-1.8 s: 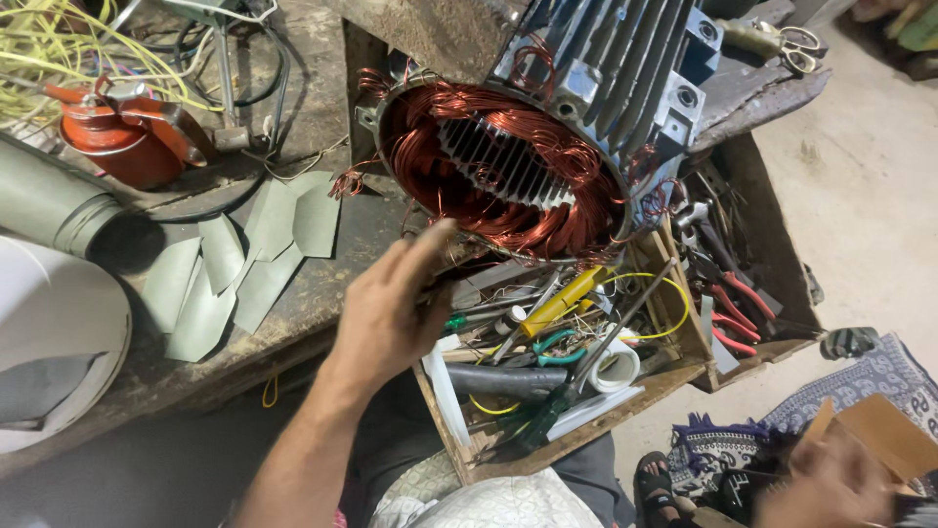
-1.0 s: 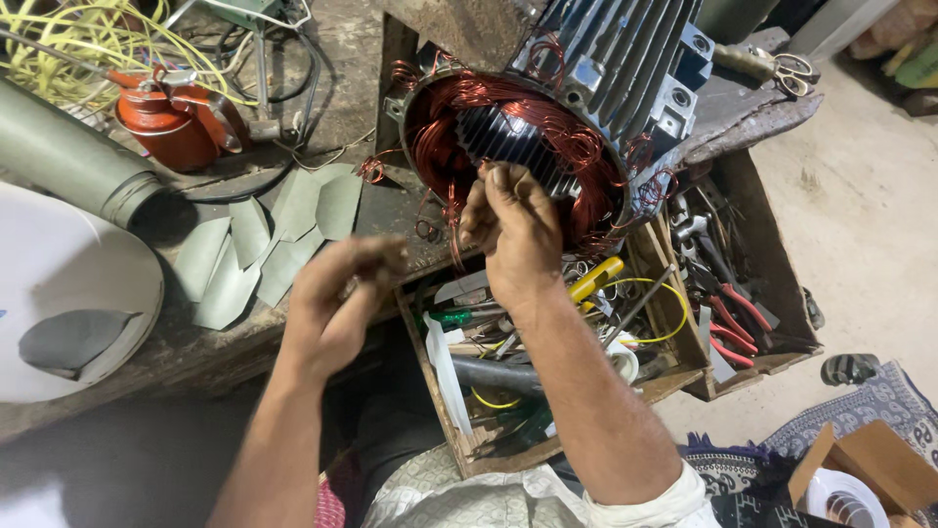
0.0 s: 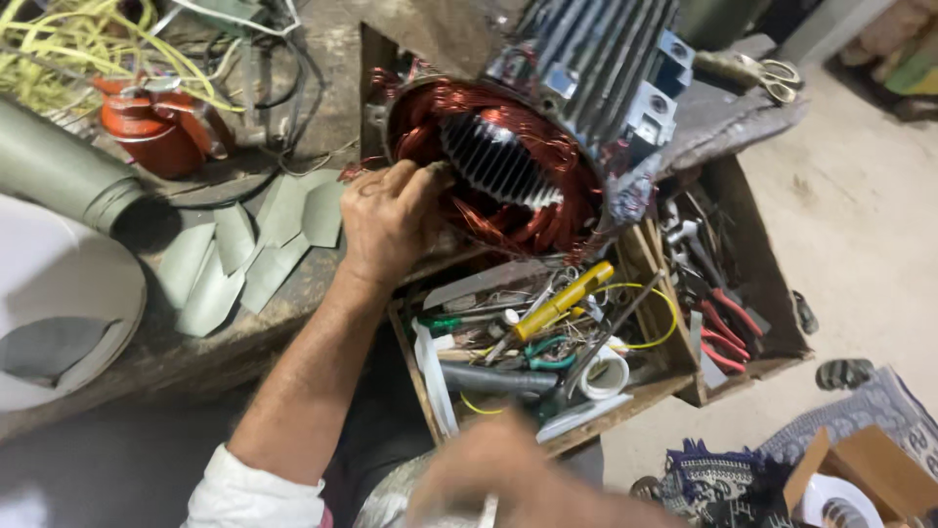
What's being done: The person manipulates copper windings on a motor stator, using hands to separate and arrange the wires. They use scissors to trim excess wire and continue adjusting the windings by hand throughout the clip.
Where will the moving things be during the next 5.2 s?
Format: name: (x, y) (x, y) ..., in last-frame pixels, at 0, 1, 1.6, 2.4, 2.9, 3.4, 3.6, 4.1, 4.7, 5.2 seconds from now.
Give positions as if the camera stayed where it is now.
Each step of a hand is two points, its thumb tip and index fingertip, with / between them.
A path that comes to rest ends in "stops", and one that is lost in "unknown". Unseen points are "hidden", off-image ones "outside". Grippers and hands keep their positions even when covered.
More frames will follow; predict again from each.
thin copper wire strand: hidden (486, 197) (481, 198) (492, 183) (498, 176) (496, 174) (492, 178) (495, 181) (494, 187) (523, 178)
twisted copper wire bundle: (467, 216) (436, 267) hidden hidden hidden hidden hidden hidden hidden hidden
left hand: (440, 182)/(446, 162) (424, 315)/(422, 300) (387, 252)/(370, 214) (462, 191)/(469, 178) (469, 205)/(486, 174) (475, 167)/(465, 171) (455, 140)/(437, 117) (476, 103)/(440, 3) (469, 120)/(451, 11) (486, 259)/(506, 236)
right hand: (486, 512)/(429, 433) (519, 200)/(521, 172) (455, 271)/(443, 246) (501, 207)/(510, 191) (513, 195)/(519, 181) (511, 198)/(521, 191) (507, 188)/(514, 196) (509, 207)/(519, 199) (519, 197)/(523, 197) (545, 184)/(550, 187)

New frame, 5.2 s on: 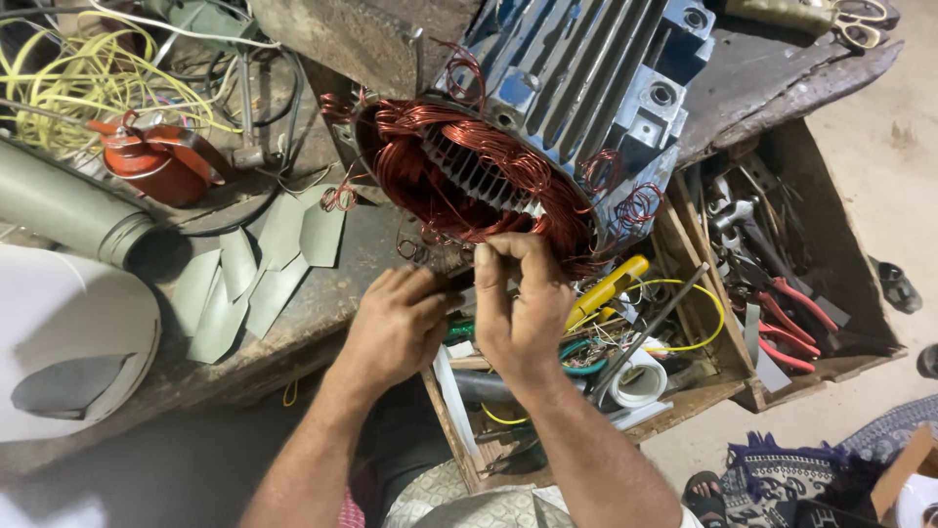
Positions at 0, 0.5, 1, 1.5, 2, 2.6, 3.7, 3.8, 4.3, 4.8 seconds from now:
thin copper wire strand: (462, 242) (423, 255) (422, 266) (423, 258) (420, 266) (406, 268) (415, 203) (418, 202) (431, 226) (422, 211)
left hand: (442, 320)/(460, 296) (422, 315)/(402, 260) (382, 295)/(378, 257) (397, 273)/(396, 260) (388, 261)/(409, 283) (385, 229)/(383, 229) (417, 238)/(411, 204) (419, 234)/(413, 203) (451, 241)/(440, 189) (455, 254)/(448, 182)
right hand: (485, 248)/(493, 251) (468, 292)/(471, 291) (447, 290)/(454, 287) (447, 279)/(453, 281) (445, 284)/(449, 285) (426, 283)/(433, 284) (418, 200)/(427, 210) (421, 196)/(429, 208) (423, 241)/(434, 243) (417, 226)/(429, 233)

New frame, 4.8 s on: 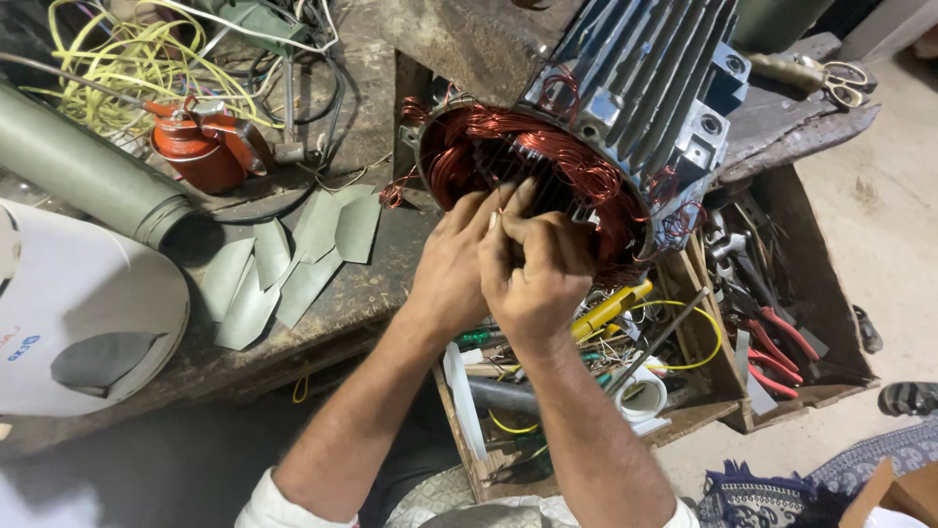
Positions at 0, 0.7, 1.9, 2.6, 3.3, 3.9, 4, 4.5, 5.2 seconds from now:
thin copper wire strand: (498, 208) (482, 200) (509, 273) hidden hidden hidden hidden hidden hidden
left hand: (518, 252)/(521, 184) (449, 297)/(460, 280) (445, 309)/(469, 289) (465, 299)/(490, 278) (484, 249)/(484, 231) (517, 265)/(468, 192) (514, 261)/(469, 189) (517, 258)/(508, 182) (511, 245)/(472, 176)
right hand: (496, 221)/(510, 228) (478, 204)/(489, 217) (525, 168)/(527, 148) (541, 174)/(538, 163) (515, 185)/(514, 189) (506, 188)/(510, 194) (509, 187)/(510, 194) (515, 183)/(513, 194) (520, 183)/(517, 194)

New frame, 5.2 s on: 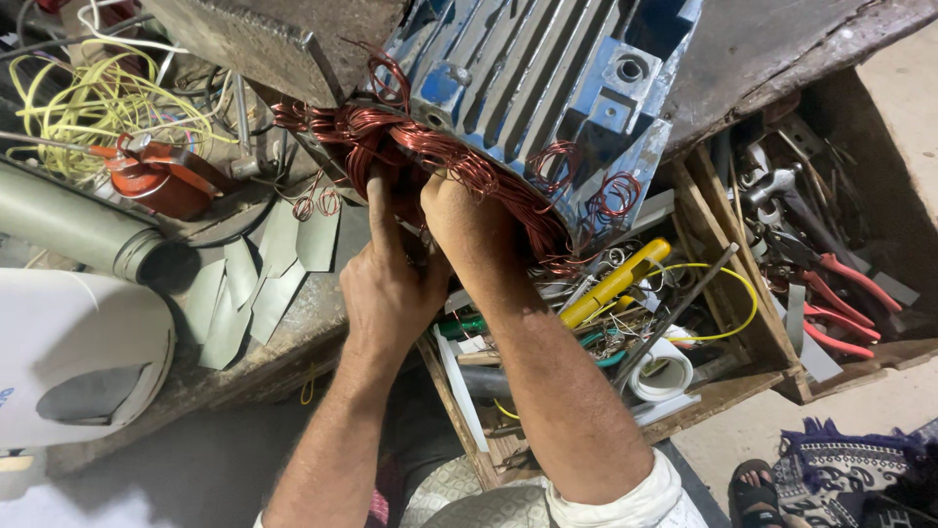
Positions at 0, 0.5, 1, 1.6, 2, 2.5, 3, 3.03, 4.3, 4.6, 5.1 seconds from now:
teal-handled long-nose pliers: (605, 352) (605, 352) (605, 352) (605, 352) (605, 352) (605, 352) (605, 352) (605, 352) (605, 352) (558, 353) (577, 362)
left hand: (435, 244)/(363, 178) (423, 239)/(363, 162) (422, 257)/(375, 168) (422, 246)/(360, 174) (435, 229)/(356, 166) (418, 236)/(355, 167) (412, 250)/(355, 163) (413, 252)/(353, 165) (386, 257)/(332, 199) (421, 249)/(340, 167) (392, 237)/(347, 165)
right hand: (445, 169)/(448, 181) (448, 167)/(450, 181) (450, 169)/(451, 177) (447, 168)/(446, 156) (449, 170)/(451, 169) (450, 175)/(450, 182) (413, 198)/(411, 166) (420, 230)/(416, 196) (608, 372)/(614, 361) (577, 366)/(570, 361) (586, 389)/(601, 386)

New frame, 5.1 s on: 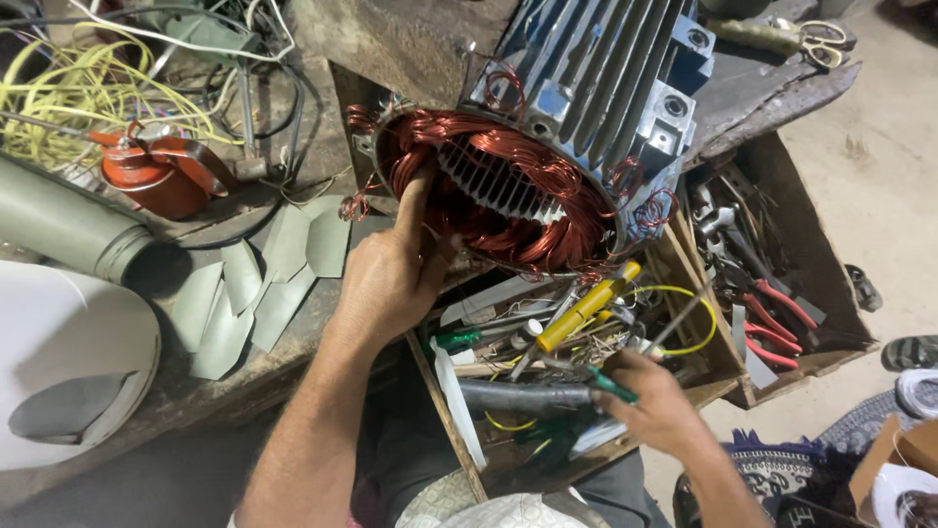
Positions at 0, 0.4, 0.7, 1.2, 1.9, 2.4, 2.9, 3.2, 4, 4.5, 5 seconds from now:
teal-handled long-nose pliers: (589, 375) (554, 337) (516, 365) (438, 259) (447, 238) (441, 238) (432, 243) (436, 247) (449, 284) (471, 271) (441, 244)
thin copper wire strand: hidden hidden hidden hidden hidden hidden hidden hidden (418, 225) (426, 200) (414, 187)
left hand: (452, 244)/(413, 174) (435, 255)/(411, 173) (427, 244)/(407, 175) (408, 248)/(410, 172) (430, 259)/(407, 167) (439, 260)/(405, 170) (427, 269)/(404, 171) (426, 272)/(401, 175) (409, 233)/(397, 211) (410, 211)/(408, 199) (404, 209)/(402, 194)
right hand: (600, 400)/(612, 397) (559, 384)/(532, 361) (531, 435)/(482, 375) (457, 289)/(437, 300) (472, 259)/(451, 270) (452, 260)/(444, 265) (424, 277)/(431, 286) (418, 269)/(436, 293) (450, 319)/(457, 333) (473, 309)/(477, 316) (437, 280)/(454, 290)

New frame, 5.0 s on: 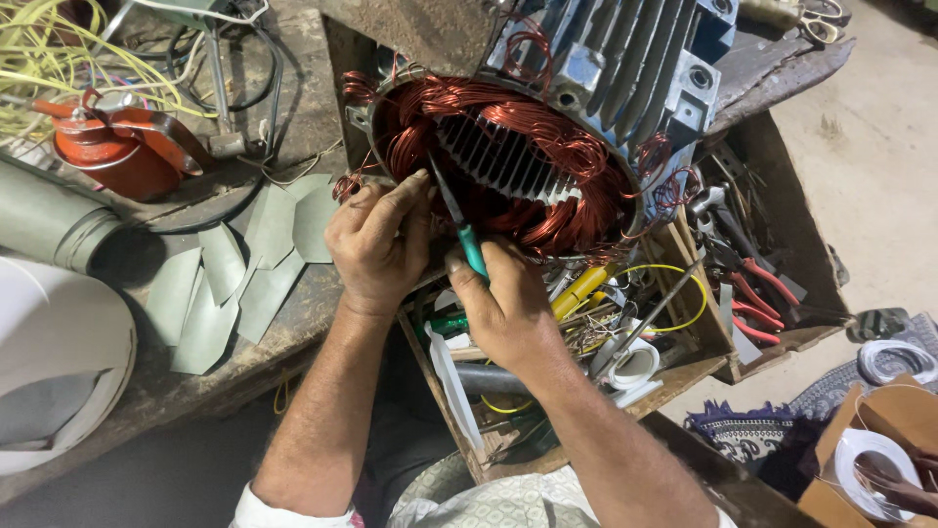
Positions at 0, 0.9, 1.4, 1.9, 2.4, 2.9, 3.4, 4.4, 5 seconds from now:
teal-handled long-nose pliers: (462, 224) (495, 299) (514, 330) (560, 345) hidden hidden hidden hidden hidden
thin copper wire strand: (429, 166) (434, 211) (449, 228) (413, 193) (462, 180) (425, 165) (431, 148) (528, 317) (462, 231)
left hand: (420, 189)/(420, 172) (402, 211)/(407, 203) (414, 227)/(430, 215) (379, 185)/(374, 184) (401, 211)/(446, 174) (405, 182)/(419, 169) (412, 162)/(434, 142) (531, 416)/(559, 378) (449, 198)/(442, 193)
right hand: (454, 262)/(469, 272) (488, 333)/(514, 353) (513, 372)/(540, 387) (567, 373)/(579, 377) (513, 234)/(509, 186) (470, 182)/(473, 162) (469, 174)/(461, 155) (445, 155)/(449, 174) (481, 232)/(471, 213)

